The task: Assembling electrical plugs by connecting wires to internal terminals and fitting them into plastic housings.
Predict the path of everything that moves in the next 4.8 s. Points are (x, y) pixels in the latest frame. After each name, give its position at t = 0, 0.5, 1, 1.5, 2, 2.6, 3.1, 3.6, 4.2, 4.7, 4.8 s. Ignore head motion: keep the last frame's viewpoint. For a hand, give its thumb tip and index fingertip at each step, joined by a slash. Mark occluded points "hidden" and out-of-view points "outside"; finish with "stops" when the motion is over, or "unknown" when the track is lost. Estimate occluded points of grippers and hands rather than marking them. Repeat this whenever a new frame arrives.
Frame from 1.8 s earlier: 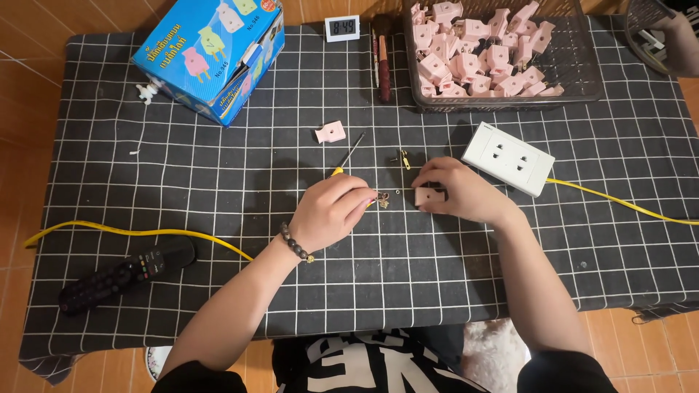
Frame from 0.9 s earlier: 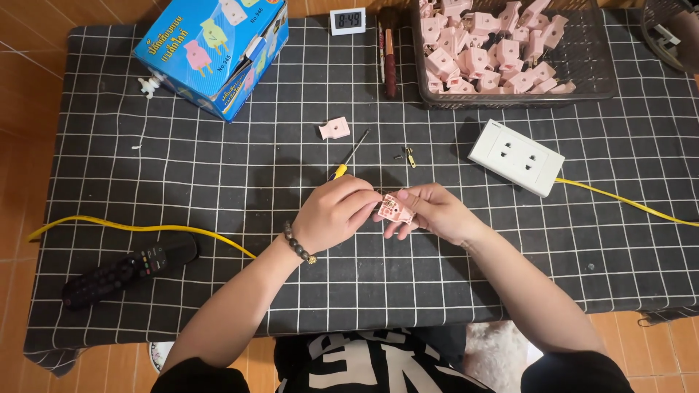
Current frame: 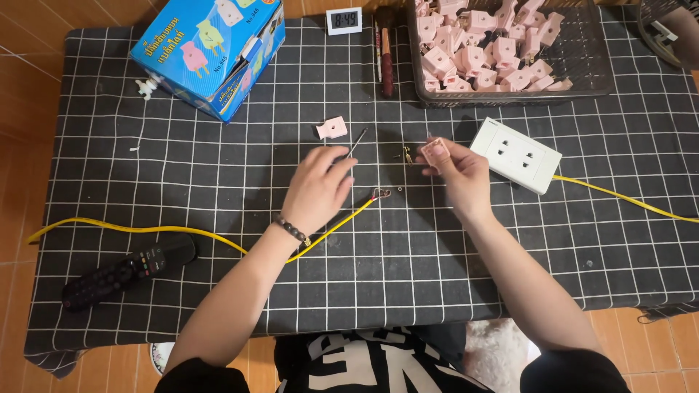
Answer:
pink plug housing base: (435, 152) (403, 182) (423, 159) (412, 172) (395, 188) (393, 199) (392, 200) (390, 198) (418, 165) (410, 171) (408, 173)
yellow-handled screwdriver: (346, 157) (346, 157) (346, 157) (346, 157) (346, 157) (346, 157) (346, 157) (346, 157) (342, 167) (347, 164) (351, 173)
brass plug prong: hidden hidden hidden hidden (386, 193) (391, 195) (391, 196) (388, 194) (415, 156) (407, 164) (404, 165)
brass plug prong: (407, 155) (384, 178) (393, 187) (385, 190) (376, 194) (384, 200) (384, 201) (381, 199) (407, 160) (401, 168) (399, 170)
left hand: (349, 176)/(355, 162) (364, 192)/(372, 175) (373, 203)/(385, 193) (365, 184)/(374, 169) (375, 196)/(377, 193) (373, 194)/(379, 194) (373, 196)/(380, 195) (369, 194)/(377, 194) (330, 193)/(335, 167) (342, 171)/(335, 159) (350, 181)/(340, 172)
right hand: (435, 146)/(428, 138) (388, 185)/(382, 177) (421, 153)/(413, 147) (411, 164)/(400, 161) (390, 193)/(380, 180) (386, 210)/(375, 190) (386, 206)/(375, 192) (385, 207)/(373, 191) (411, 166)/(405, 154) (403, 173)/(397, 160) (400, 175)/(394, 163)

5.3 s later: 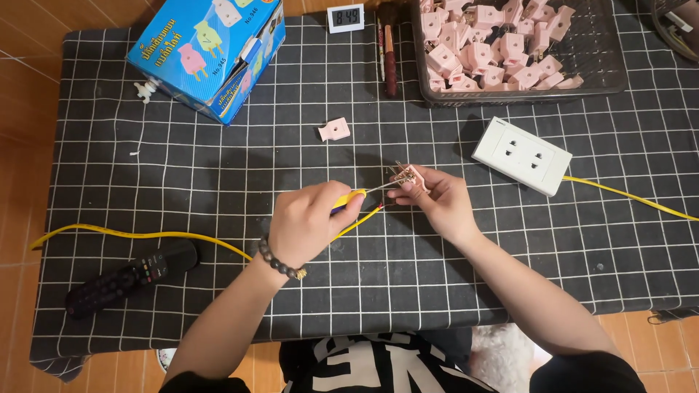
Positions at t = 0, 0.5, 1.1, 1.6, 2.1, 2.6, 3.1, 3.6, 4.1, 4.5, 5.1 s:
pink plug housing base: (411, 179) (406, 181) (413, 180) (415, 176) (416, 172) (441, 159) (440, 161) (442, 162) (448, 161) (434, 167) (433, 169)
yellow-handled screwdriver: (358, 194) (390, 200) (380, 186) (400, 188) (394, 186) (398, 176) (397, 177) (392, 179) (405, 184) (401, 183) (395, 182)
brass plug prong: (405, 170) (398, 175) hidden hidden (412, 167) (443, 151) (442, 152) (444, 153) (450, 150) (435, 157) (427, 161)
brass plug prong: (399, 176) (393, 178) hidden hidden (405, 169) (432, 154) (432, 156) (433, 156) (440, 152) (425, 160) (415, 160)
left hand: (361, 197)/(347, 196) (416, 211)/(396, 203) (388, 182)/(393, 163) (414, 190)/(422, 179) (393, 188)/(407, 182) (393, 183)/(388, 178) (402, 185)/(377, 183) (401, 178)/(370, 189) (415, 192)/(384, 197) (411, 189)/(399, 192) (384, 189)/(415, 172)
right hand: (402, 184)/(398, 168) (404, 185)/(398, 169) (399, 180)/(390, 168) (404, 180)/(401, 167) (417, 174)/(412, 160) (441, 157)/(433, 143) (439, 161)/(434, 144) (442, 162)/(438, 145) (447, 161)/(445, 143) (429, 169)/(430, 150) (424, 176)/(420, 160)

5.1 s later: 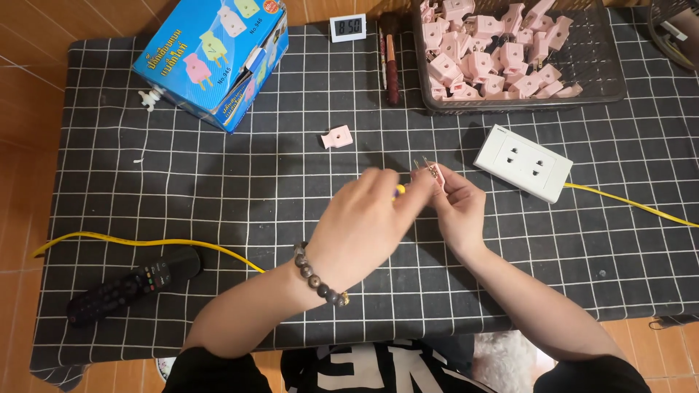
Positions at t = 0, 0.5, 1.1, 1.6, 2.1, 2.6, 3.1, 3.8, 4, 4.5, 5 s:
pink plug housing base: (436, 175) (435, 177) (433, 178) (429, 178) (433, 174) (455, 158) (432, 169) (423, 179) (423, 179) (432, 173) (432, 172)
pink plug cover: (336, 138) (336, 138) (336, 138) (336, 138) (336, 138) (336, 138) (342, 147) (420, 178) (419, 177) (433, 170) (436, 171)
yellow-handled screwdriver: (400, 189) (398, 190) (396, 189) (394, 190) (392, 190) (381, 144) (388, 137) stops
brass plug prong: (430, 167) hidden hidden (426, 169) (432, 166) (460, 145) (436, 155) hidden hidden hidden (441, 151)
brass plug prong: (418, 166) hidden hidden (419, 172) (425, 169) (450, 146) (425, 156) hidden hidden hidden (432, 150)
left hand: (389, 195)/(420, 179) (430, 208)/(423, 168) (409, 196)/(422, 165) (405, 191)/(425, 190) (396, 196)/(415, 166) (367, 157)/(371, 146) (332, 168)/(340, 139) (413, 197)/(423, 161) (414, 194)/(423, 162) (430, 182)/(436, 151) (379, 182)/(383, 177)
right hand: (427, 182)/(423, 166) (425, 183)/(423, 164) (424, 182)/(421, 165) (424, 182)/(421, 167) (430, 180)/(424, 164) (456, 155)/(444, 147) (445, 161)/(421, 157) (437, 172)/(414, 160) (433, 176)/(413, 162) (431, 173)/(422, 162) (428, 168)/(421, 161)

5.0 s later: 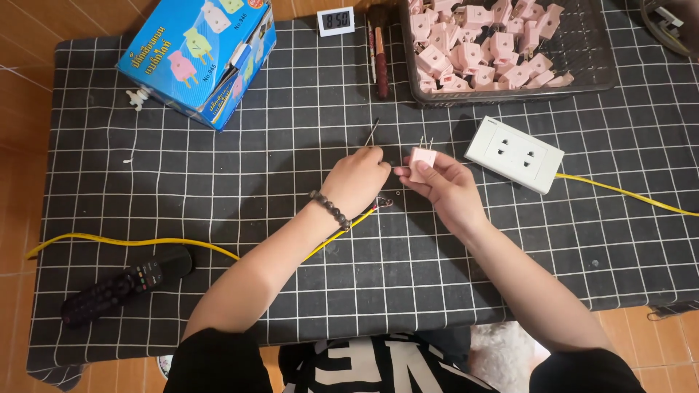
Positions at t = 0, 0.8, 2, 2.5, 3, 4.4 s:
pink plug housing base: (422, 166) (419, 165) (411, 165) (413, 165) (433, 148) (423, 155)
pink plug cover: (422, 164) (418, 163) (409, 164) (410, 164) (430, 148) (424, 155)
yellow-handled screwdriver: (369, 138) (369, 138) (369, 138) (369, 138) (369, 138) (359, 162)
brass plug prong: (430, 144) (433, 144) (418, 149) (432, 138) (447, 128) (435, 133)
brass plug prong: (422, 143) (425, 141) (409, 147) (423, 136) (437, 125) (426, 130)
small metal nut: (397, 193) (397, 193) (397, 193) (402, 192) (405, 191) (424, 154)
left hand: (371, 177)/(375, 172) (393, 163)/(401, 158) (404, 175)/(407, 180) (405, 168)/(403, 163) (404, 194)/(404, 194) (352, 200)/(345, 170)
right hand: (418, 162)/(411, 155) (416, 162)/(410, 157) (400, 180)/(404, 156) (402, 179)/(405, 152) (423, 155)/(424, 138) (422, 160)/(416, 156)

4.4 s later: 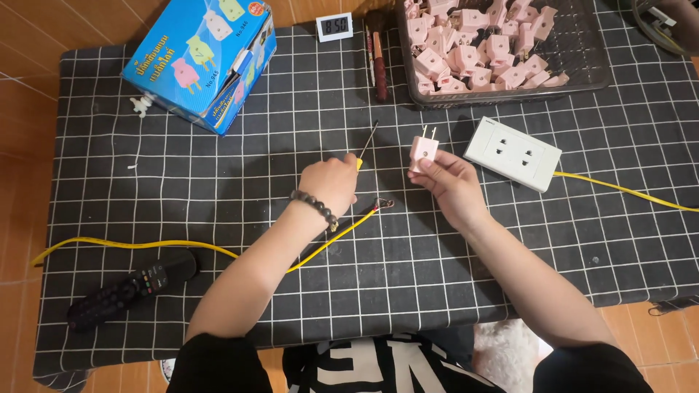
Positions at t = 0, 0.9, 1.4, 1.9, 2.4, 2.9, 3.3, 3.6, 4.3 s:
pink plug housing base: (423, 155) (422, 157) (423, 156) (413, 164) (413, 166) stops
pink plug cover: (423, 154) (422, 156) (422, 156) (410, 165) (410, 166) stops
yellow-handled screwdriver: (359, 163) hidden (386, 158) (391, 167) (377, 178) (370, 178) (389, 177) (382, 176) (395, 176)
brass plug prong: (434, 133) (432, 135) (433, 136) (418, 149) stops
brass plug prong: (425, 131) (422, 133) (422, 133) (410, 145) stops
left hand: (353, 201)/(346, 172) (396, 173)/(389, 162) (396, 176)/(387, 169) (402, 193)/(387, 194) (396, 190)/(397, 182) (390, 184)/(397, 165) (404, 188)/(418, 174) (406, 189)/(407, 169) (393, 182)/(397, 149)
right hand: (421, 160)/(416, 156) (419, 163)/(419, 160) (416, 166)/(417, 161) (403, 177)/(413, 164) (407, 178)/(414, 173) stops

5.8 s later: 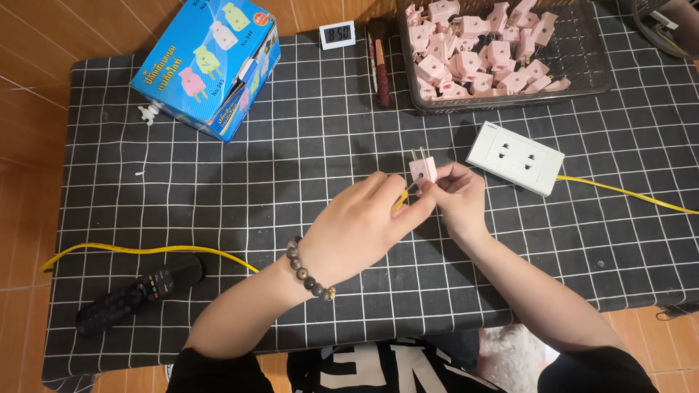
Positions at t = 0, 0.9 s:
left hand: (409, 205)/(430, 192) (392, 191)/(434, 178)

